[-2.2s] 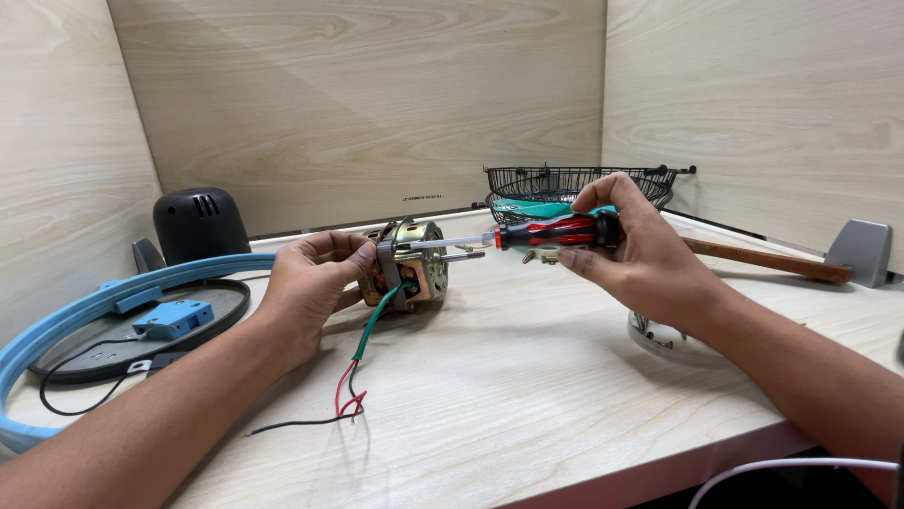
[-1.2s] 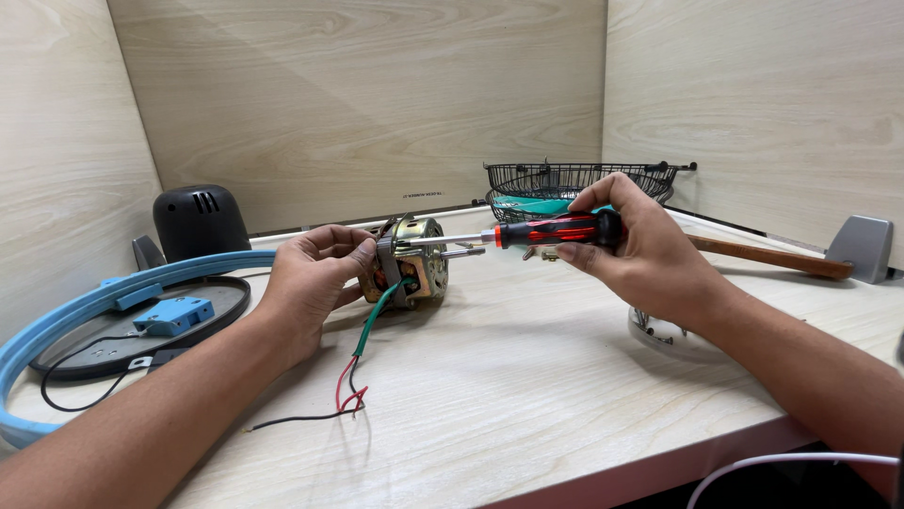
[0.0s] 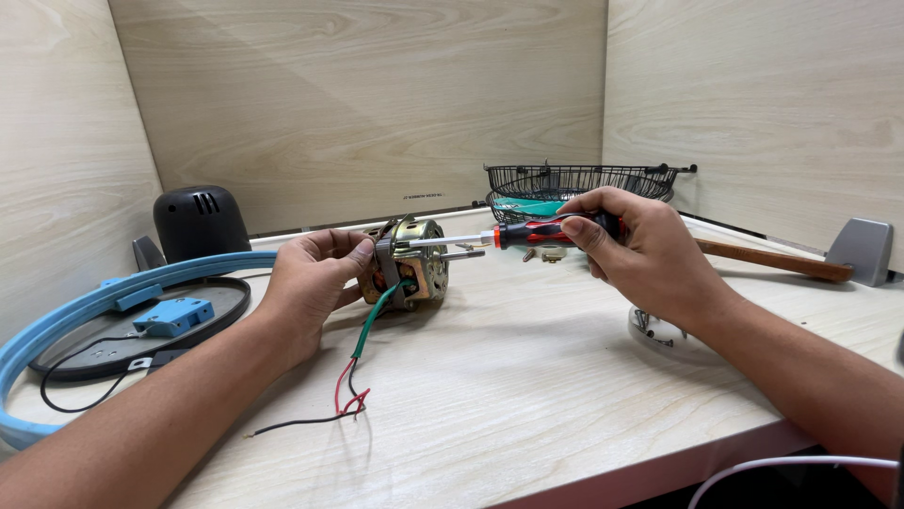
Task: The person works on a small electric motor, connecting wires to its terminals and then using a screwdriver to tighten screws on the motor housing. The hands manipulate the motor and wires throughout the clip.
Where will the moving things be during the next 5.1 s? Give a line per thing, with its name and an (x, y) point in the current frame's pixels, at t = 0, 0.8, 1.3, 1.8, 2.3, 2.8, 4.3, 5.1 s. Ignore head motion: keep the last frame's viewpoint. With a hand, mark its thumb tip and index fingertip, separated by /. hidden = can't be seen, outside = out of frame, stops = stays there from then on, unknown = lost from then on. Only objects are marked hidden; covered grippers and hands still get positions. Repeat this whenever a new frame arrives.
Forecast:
right hand: (566, 230)/(560, 224) (566, 227)/(561, 217) (563, 245)/(566, 218) (557, 253)/(567, 212) (565, 231)/(556, 225) (562, 249)/(564, 221) (568, 239)/(579, 208) (565, 246)/(574, 218)

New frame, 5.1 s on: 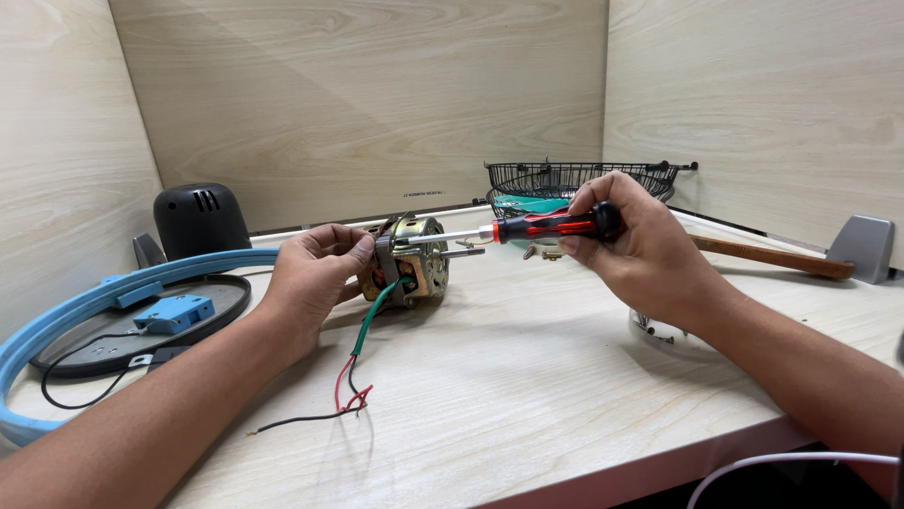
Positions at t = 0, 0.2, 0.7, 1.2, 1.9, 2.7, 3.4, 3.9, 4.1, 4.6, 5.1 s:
right hand: (566, 244)/(574, 215) (568, 231)/(571, 216) (564, 246)/(571, 217) (564, 234)/(570, 210) (569, 220)/(562, 215) (565, 225)/(564, 203) (570, 221)/(568, 211) (563, 242)/(573, 208) (565, 227)/(578, 203) (562, 239)/(571, 207) (569, 218)/(566, 209)

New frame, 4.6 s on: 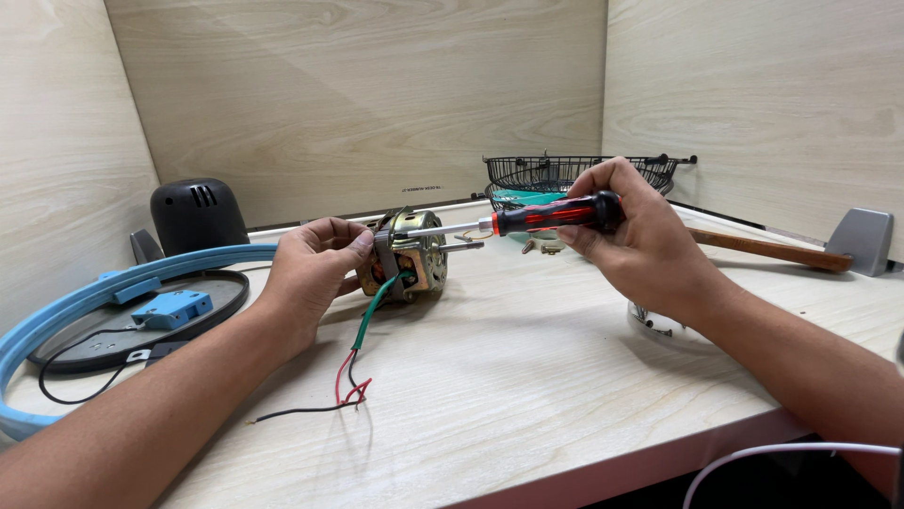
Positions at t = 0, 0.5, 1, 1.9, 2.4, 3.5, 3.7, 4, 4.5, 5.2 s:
red and black screwdriver: (528, 219) (529, 223) (531, 220) (529, 220) (528, 220) (537, 223) (540, 220) (552, 202) (556, 196) (541, 217)
left hand: (372, 238)/(373, 240) (372, 237)/(373, 237) (372, 237)/(374, 238) (371, 238)/(373, 242) (371, 236)/(375, 240) (376, 230)/(364, 221) (391, 218)/(358, 212) (406, 232)/(394, 230) (418, 268)/(379, 212) (400, 292)/(365, 219)
right hand: (561, 232)/(570, 200) (568, 211)/(565, 203) (562, 232)/(565, 204) (557, 228)/(559, 203) (559, 234)/(565, 202) (568, 226)/(567, 209) (575, 217)/(569, 201) (590, 198)/(589, 189) (591, 196)/(593, 183) (579, 219)/(573, 198)

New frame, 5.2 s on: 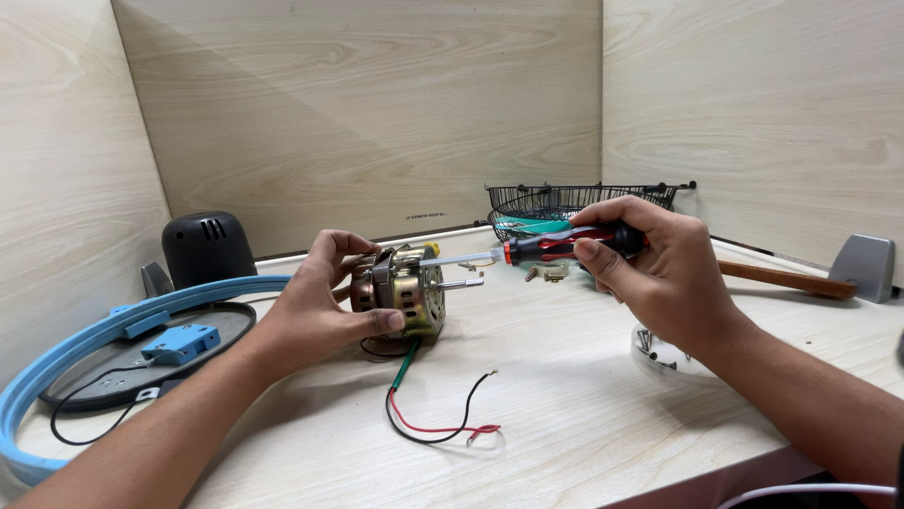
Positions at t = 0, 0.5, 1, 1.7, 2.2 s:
left hand: (404, 323)/(370, 251) (364, 280)/(369, 274) stops

